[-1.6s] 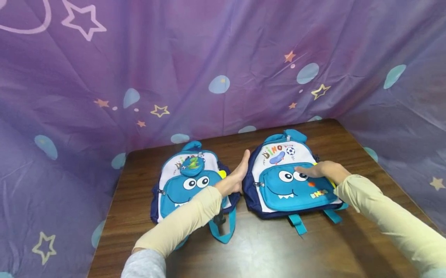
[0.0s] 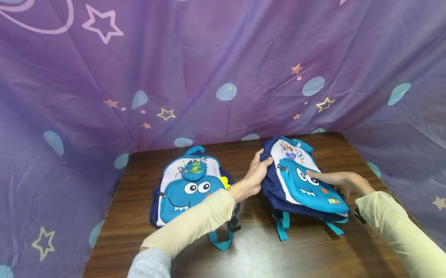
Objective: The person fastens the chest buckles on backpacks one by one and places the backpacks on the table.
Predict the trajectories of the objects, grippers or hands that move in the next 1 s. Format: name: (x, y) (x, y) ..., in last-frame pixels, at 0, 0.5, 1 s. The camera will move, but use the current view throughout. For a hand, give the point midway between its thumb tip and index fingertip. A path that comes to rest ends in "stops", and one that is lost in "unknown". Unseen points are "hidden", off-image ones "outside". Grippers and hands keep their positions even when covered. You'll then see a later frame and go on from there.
large blue dinosaur backpack with soccer ball print: (302, 181) (297, 163) (295, 157)
left hand: (275, 152) (287, 122) (297, 109)
right hand: (322, 177) (319, 141) (301, 108)

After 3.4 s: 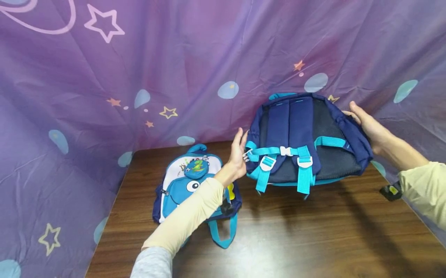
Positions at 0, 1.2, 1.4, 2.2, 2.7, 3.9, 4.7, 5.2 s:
large blue dinosaur backpack with soccer ball print: (307, 141) (301, 171) (300, 175) (296, 177) stops
left hand: (251, 130) (259, 155) (260, 162) (262, 170) (271, 196) (289, 173) (296, 179) (303, 176)

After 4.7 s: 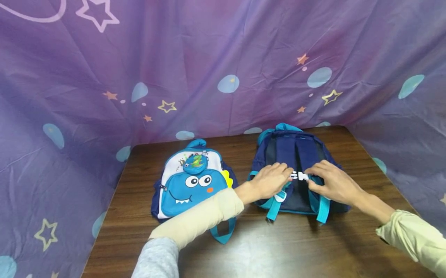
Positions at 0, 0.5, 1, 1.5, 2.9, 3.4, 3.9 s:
small blue dinosaur backpack with round pouch: (194, 184) (194, 184) (194, 184) (194, 184) (194, 184) (194, 178) (196, 165)
left hand: (297, 176) (304, 173) (290, 166) (250, 160) (169, 184) (173, 175) (184, 150)
right hand: (310, 176) (307, 176) (296, 161) (274, 157) (217, 175) (220, 174) (221, 169)

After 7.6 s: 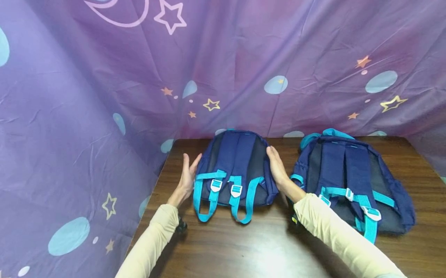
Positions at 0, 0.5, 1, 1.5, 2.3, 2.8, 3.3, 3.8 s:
left hand: (201, 155) (205, 165) (198, 186) (194, 188) (196, 178) (206, 163) (228, 168) unknown
right hand: (275, 146) (276, 157) (244, 175) (232, 187) (237, 186) (250, 178) (254, 167) unknown

